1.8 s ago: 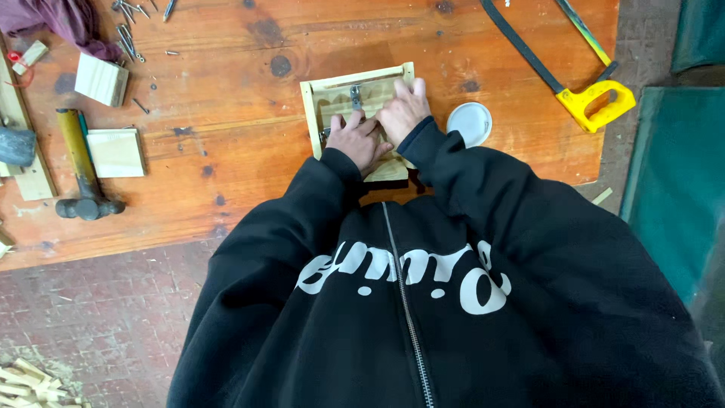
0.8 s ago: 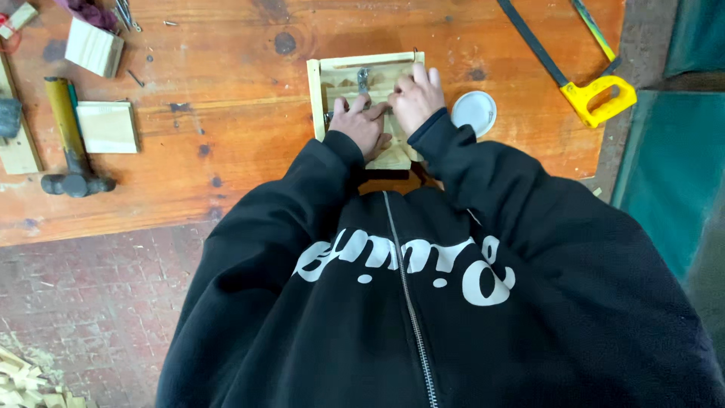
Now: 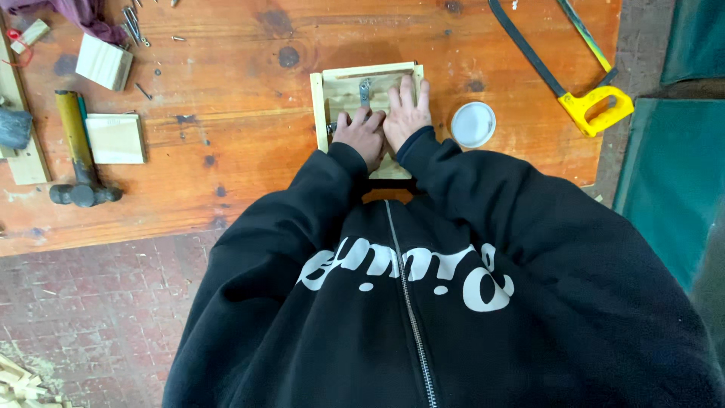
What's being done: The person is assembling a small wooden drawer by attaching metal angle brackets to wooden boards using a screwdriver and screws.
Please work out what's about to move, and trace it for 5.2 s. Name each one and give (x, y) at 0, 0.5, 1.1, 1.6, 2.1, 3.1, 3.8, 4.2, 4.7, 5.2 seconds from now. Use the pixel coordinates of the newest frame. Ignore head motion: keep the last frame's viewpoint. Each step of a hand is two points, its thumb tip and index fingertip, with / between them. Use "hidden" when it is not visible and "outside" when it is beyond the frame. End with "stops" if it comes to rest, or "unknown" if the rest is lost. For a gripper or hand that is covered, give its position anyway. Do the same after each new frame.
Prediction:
green and black screwdriver: (420, 179) (420, 179) (420, 179) (420, 179) (427, 118) (463, 126) (432, 114) (434, 114) (434, 113) (428, 127)
left hand: (385, 146)/(381, 128) (384, 150)/(379, 131) (387, 148)/(384, 125) (386, 143)/(380, 122) (385, 144)/(388, 123) (380, 137)/(387, 123) (380, 140)/(388, 121) (372, 133)/(369, 124) (368, 137)/(370, 126) (374, 133)/(371, 128)
right hand: (389, 111)/(393, 105) (389, 115)/(396, 113) (394, 117)/(393, 121) (423, 108)/(442, 81) (414, 127)/(425, 113) (483, 139)/(491, 114) (422, 127)/(442, 94) (421, 124)/(440, 96) (439, 135)/(439, 122) (445, 131)/(429, 121)

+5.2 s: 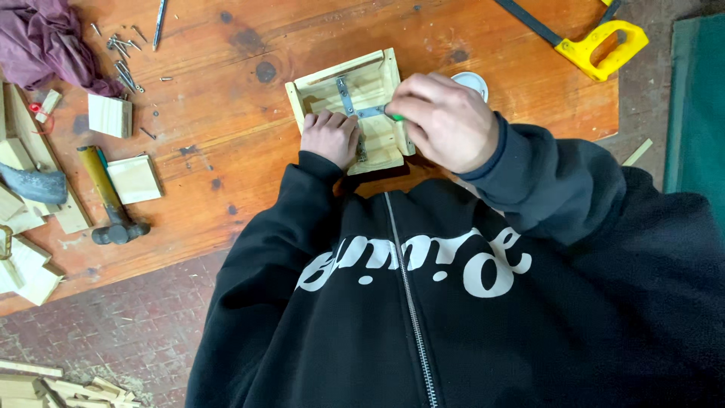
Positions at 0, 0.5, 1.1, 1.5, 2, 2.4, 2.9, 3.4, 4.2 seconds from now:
right hand: (407, 114)/(388, 107) (399, 114)/(399, 105) (392, 118)/(394, 93) (401, 116)/(399, 100) (406, 121)/(401, 104) (395, 113)/(406, 90) (400, 119)/(404, 95) (395, 114)/(408, 91) (406, 118)/(401, 109)

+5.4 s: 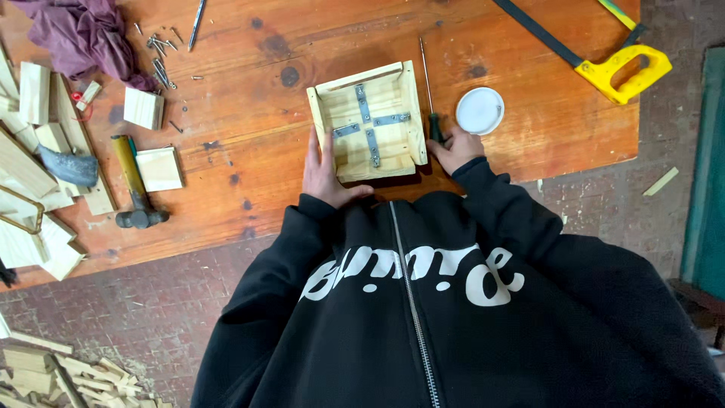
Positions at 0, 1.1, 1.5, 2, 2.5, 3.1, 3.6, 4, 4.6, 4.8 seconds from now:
small wooden drawer with metal brackets: (367, 122) (369, 120) (366, 121) (365, 121) (364, 111) (365, 109) (363, 112) (358, 105) stops
green and black screwdriver: (432, 108) (420, 97) (420, 97) (420, 97) (420, 97) (420, 97) (420, 97) (420, 97) (425, 114) (425, 113)
left hand: (373, 192)/(327, 124) (371, 173)/(306, 126) (375, 169)/(311, 118) (372, 174)/(311, 122) (369, 164)/(305, 113) (374, 159)/(306, 108) (369, 167)/(306, 110) (365, 161)/(302, 104) (351, 164)/(287, 115) (352, 166)/(286, 117)
right hand: (427, 142)/(444, 140) (399, 169)/(422, 106) (395, 169)/(414, 112) (392, 175)/(410, 122) (390, 160)/(414, 107) (388, 160)/(415, 97) (387, 162)/(405, 107) (386, 155)/(400, 110) (420, 154)/(424, 122) (432, 154)/(440, 127)

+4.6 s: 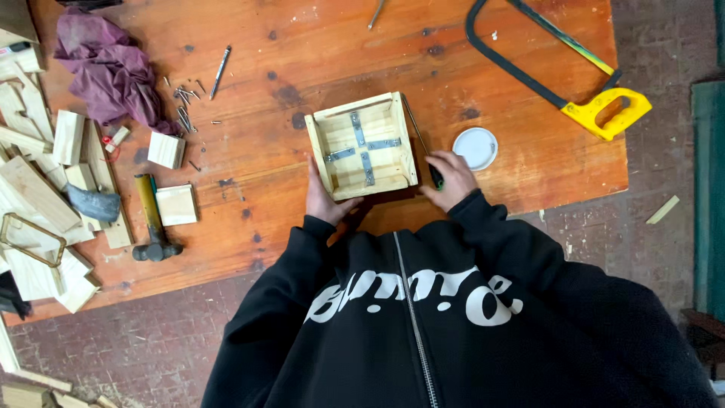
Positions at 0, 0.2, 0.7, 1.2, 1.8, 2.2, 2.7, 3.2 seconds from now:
green and black screwdriver: (426, 151) (426, 149) (430, 141) (429, 133) stops
left hand: (357, 197)/(299, 152) (358, 199)/(298, 154) (365, 204)/(300, 172) (363, 195)/(314, 177) (358, 198)/(316, 162) (359, 202)/(314, 163) (359, 201)/(314, 167) (360, 191)/(315, 159)
right hand: (422, 187)/(425, 157) (433, 186)/(441, 161) (423, 183)/(427, 154) (398, 190)/(412, 139) (389, 189)/(419, 145) (386, 185)/(413, 152) (388, 185)/(414, 150) (390, 176)/(415, 139)

